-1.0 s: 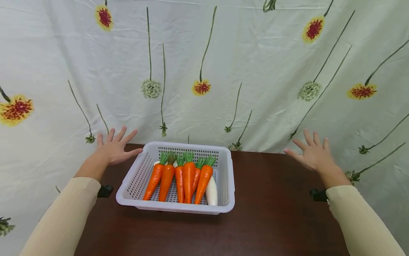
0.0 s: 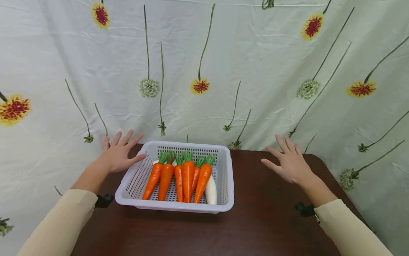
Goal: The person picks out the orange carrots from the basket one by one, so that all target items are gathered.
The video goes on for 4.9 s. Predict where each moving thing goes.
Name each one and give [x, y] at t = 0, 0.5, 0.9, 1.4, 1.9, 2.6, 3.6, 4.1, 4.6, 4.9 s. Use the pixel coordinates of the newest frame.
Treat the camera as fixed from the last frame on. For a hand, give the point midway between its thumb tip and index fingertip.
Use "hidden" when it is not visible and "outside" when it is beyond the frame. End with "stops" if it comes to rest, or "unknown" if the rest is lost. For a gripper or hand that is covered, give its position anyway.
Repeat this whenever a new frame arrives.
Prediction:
left hand: [137, 144] [138, 149] [136, 154] [130, 159] [128, 163] [126, 163] [127, 160] stops
right hand: [257, 154] [240, 159] [228, 161] [218, 160] [203, 156] [194, 156] [193, 166] stops

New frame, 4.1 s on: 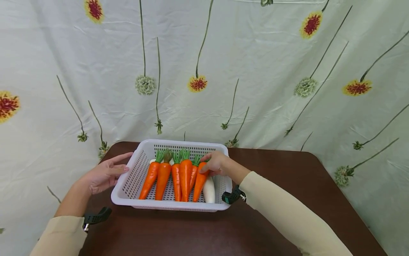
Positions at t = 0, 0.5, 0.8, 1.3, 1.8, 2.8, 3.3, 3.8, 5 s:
orange carrot with green top: [201, 178] [201, 178] [200, 178] [202, 175] [207, 169] [223, 167] [229, 168] [239, 169] [244, 183]
right hand: [191, 167] [191, 167] [191, 166] [192, 161] [198, 154] [214, 150] [221, 152] [231, 153] [236, 168]

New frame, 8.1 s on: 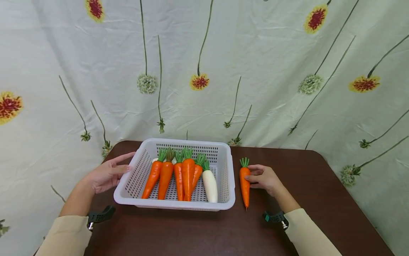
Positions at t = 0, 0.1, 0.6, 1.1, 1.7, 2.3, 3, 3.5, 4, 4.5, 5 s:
right hand: [238, 172] [238, 172] [238, 172] [238, 163] [229, 154] [214, 153] [197, 154] [186, 158] [180, 158] [176, 160] [176, 161]

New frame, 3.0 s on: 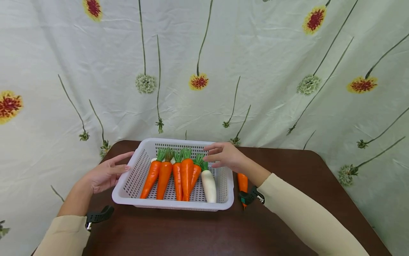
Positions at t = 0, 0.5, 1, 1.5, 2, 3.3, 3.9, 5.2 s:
orange carrot with green top: [187, 176] [187, 176] [187, 176] [187, 176] [186, 174] [191, 171] [198, 165] [220, 167]
right hand: [196, 154] [185, 158] [179, 158] [175, 160] [175, 161] [180, 157] [187, 149] [210, 150]

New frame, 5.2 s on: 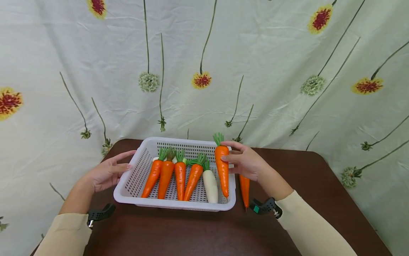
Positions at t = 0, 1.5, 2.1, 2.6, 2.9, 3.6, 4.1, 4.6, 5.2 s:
orange carrot with green top: [222, 168] [250, 172] [255, 176] [258, 179] [258, 181] [258, 184] stops
right hand: [212, 150] [240, 156] [247, 160] [250, 164] [251, 167] [249, 170] stops

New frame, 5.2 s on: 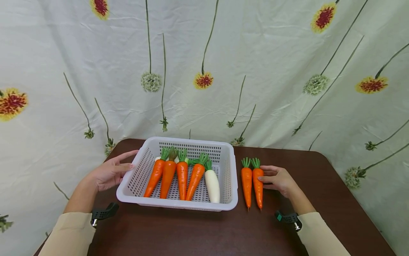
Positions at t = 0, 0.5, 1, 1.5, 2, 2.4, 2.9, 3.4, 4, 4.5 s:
right hand: [250, 173] [250, 172] [252, 169] [249, 166] [242, 165] [233, 165] [222, 162] [211, 161] [201, 158] [192, 159]

